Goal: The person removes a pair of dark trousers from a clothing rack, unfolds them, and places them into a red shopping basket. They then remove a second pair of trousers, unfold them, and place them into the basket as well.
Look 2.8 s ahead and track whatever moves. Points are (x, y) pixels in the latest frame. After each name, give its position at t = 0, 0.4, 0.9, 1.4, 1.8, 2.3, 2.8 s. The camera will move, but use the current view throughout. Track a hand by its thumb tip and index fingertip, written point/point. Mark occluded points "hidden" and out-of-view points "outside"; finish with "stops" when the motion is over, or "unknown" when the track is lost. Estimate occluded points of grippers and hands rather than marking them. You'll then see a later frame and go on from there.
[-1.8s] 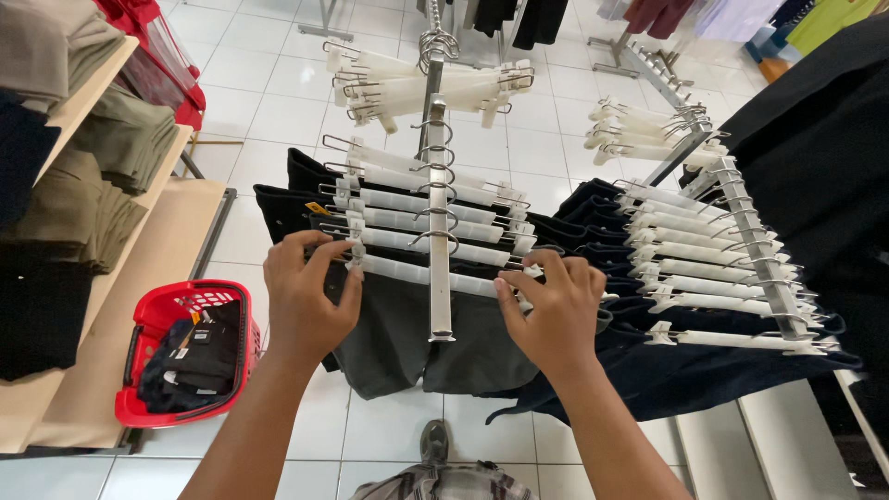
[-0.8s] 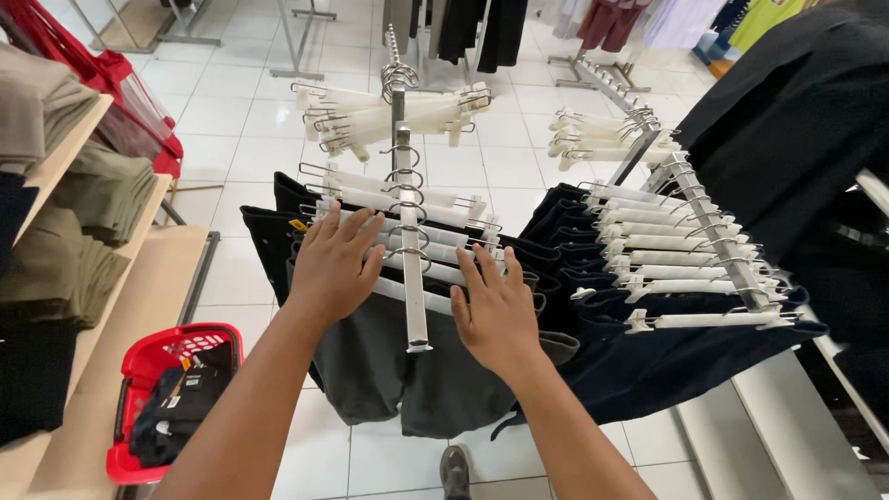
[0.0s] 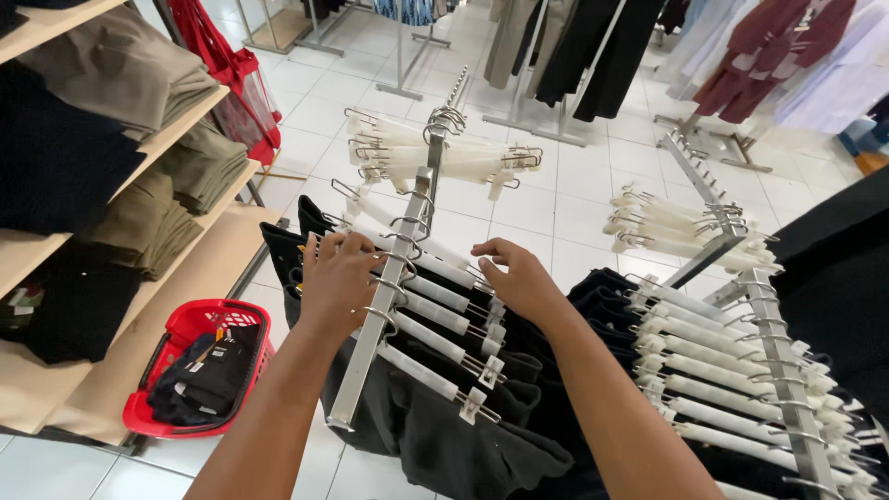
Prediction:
white plastic clip hanger: (414, 239) (415, 232) (442, 220) (518, 292) outside outside (332, 498)
left hand: (377, 282)/(379, 263) (372, 284)/(384, 266) (381, 270)/(381, 264) (387, 269)/(388, 253) (346, 384)/(349, 361) (258, 490)/(280, 443) (255, 424)/(269, 405)
right hand: (480, 264)/(473, 254) (472, 266)/(468, 259) (501, 246)/(496, 235) (591, 326)/(587, 312) outside outside (463, 462)/(469, 458)

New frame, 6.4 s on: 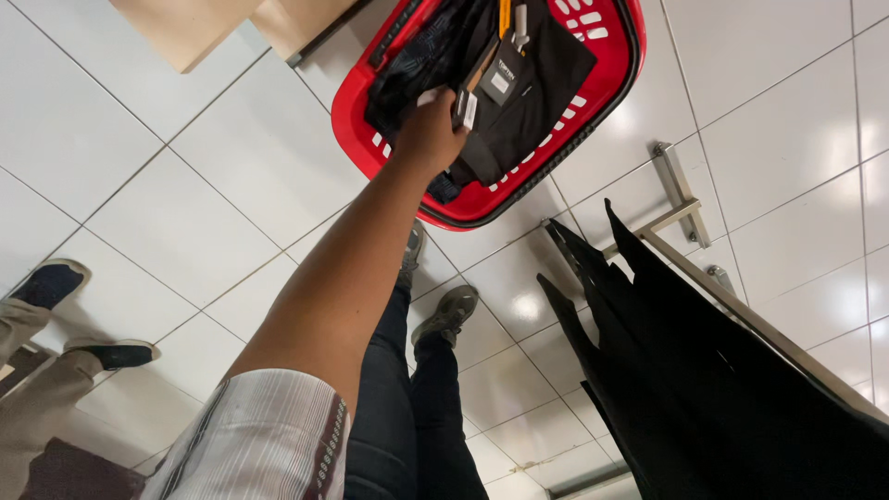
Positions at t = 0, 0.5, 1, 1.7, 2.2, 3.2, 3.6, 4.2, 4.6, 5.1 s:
dark grey trousers with tags: (507, 97) (596, 145) outside outside outside outside outside outside outside outside
left hand: (464, 131)/(455, 104) (533, 273)/(575, 252) outside outside outside outside outside outside outside outside

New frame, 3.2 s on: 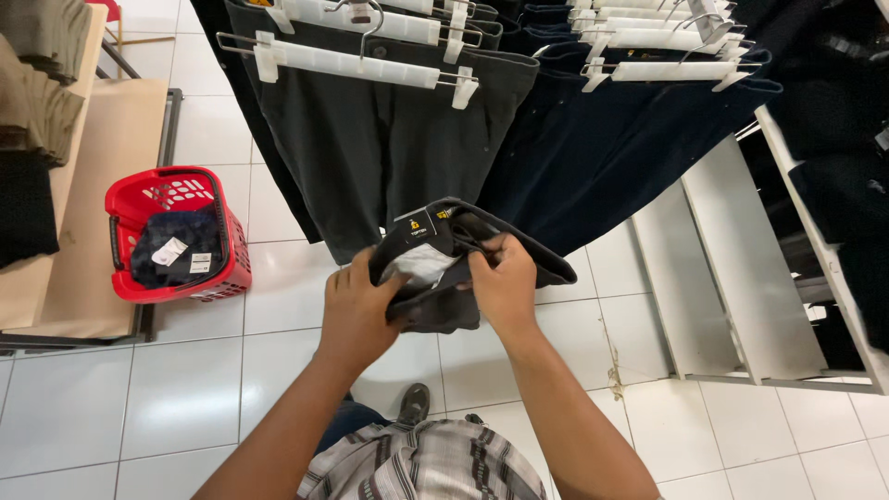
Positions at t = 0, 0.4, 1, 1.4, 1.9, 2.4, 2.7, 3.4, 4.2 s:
dark grey trousers with tags: (447, 267) (436, 266) (372, 282) (363, 292) (360, 300) (414, 294) (417, 297) (401, 302) (367, 301)
left hand: (409, 304)/(402, 285) (366, 252)/(380, 260) (284, 234)/(314, 243) (307, 269)/(327, 284) (264, 281)/(276, 289) (270, 318)/(252, 306) (273, 305)/(250, 321) (244, 299)/(241, 296) (189, 285)/(175, 277)
right hand: (472, 255)/(472, 252) (471, 264)/(470, 271) (461, 298)/(468, 310) (436, 294)/(468, 245) (459, 279)/(455, 272) (574, 262)/(560, 245) (590, 260)/(578, 249) (572, 300)/(559, 283) (545, 281)/(514, 284)

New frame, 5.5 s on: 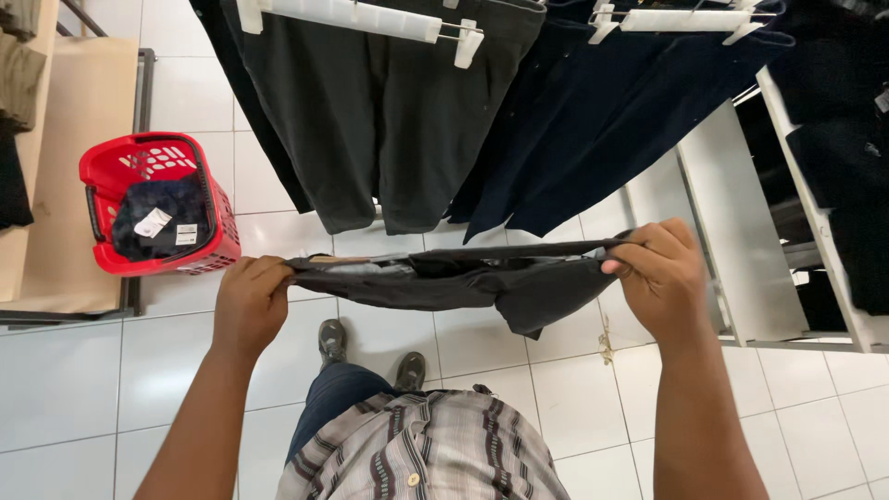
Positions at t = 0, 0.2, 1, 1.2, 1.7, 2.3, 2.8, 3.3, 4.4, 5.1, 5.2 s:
white plastic clip hanger: (353, 15) (353, 15) (353, 15) (353, 15) (353, 15) (353, 15) (353, 15) (353, 15) (353, 15) (364, 122) (364, 155)
dark grey trousers with tags: (451, 282) (455, 275) (417, 258) (416, 264) (406, 253) (424, 283) (405, 268) (392, 262) (247, 192) (242, 207) (250, 213)
left hand: (287, 272)/(291, 278) (266, 242)/(280, 262) (182, 186)/(222, 212) (182, 188)/(215, 215) (158, 180)/(201, 217) (258, 229)/(249, 241) (205, 194)/(225, 211) (221, 220)/(211, 209) (207, 160)/(229, 179) (202, 142)/(235, 158) (227, 143)/(256, 157)
right hand: (597, 257)/(614, 264) (642, 241)/(646, 262) (622, 223)/(595, 258) (577, 250)/(588, 268) (570, 261)/(578, 290) (577, 300)/(606, 303) (574, 258)/(585, 286) (562, 229)/(582, 250) (408, 63)/(410, 7) (406, 161)/(411, 151) (403, 193)/(406, 185)

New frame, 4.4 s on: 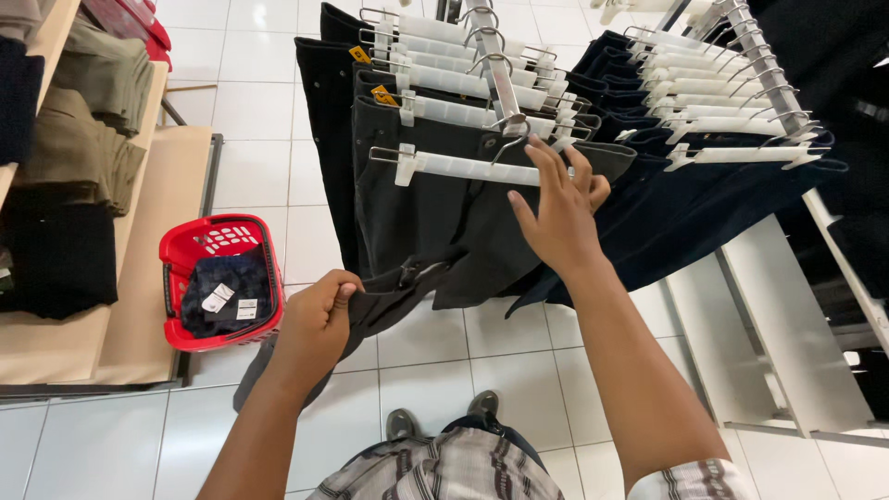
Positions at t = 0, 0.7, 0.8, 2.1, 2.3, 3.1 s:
white plastic clip hanger: (483, 171) (482, 248) (477, 275) (574, 311) stops
dark grey trousers with tags: (375, 308) (368, 321) (378, 328) (537, 377) (535, 378) (519, 363)
left hand: (345, 282)/(359, 297) (342, 265)/(363, 276) (366, 268)/(382, 275) (576, 320)/(567, 296) (569, 317)/(563, 296) (529, 324)/(528, 324)
right hand: (516, 194)/(525, 154) (510, 277)/(514, 268) (504, 304)/(506, 295) (565, 322)/(555, 297) (573, 330)/(564, 292) (571, 320)/(560, 296)

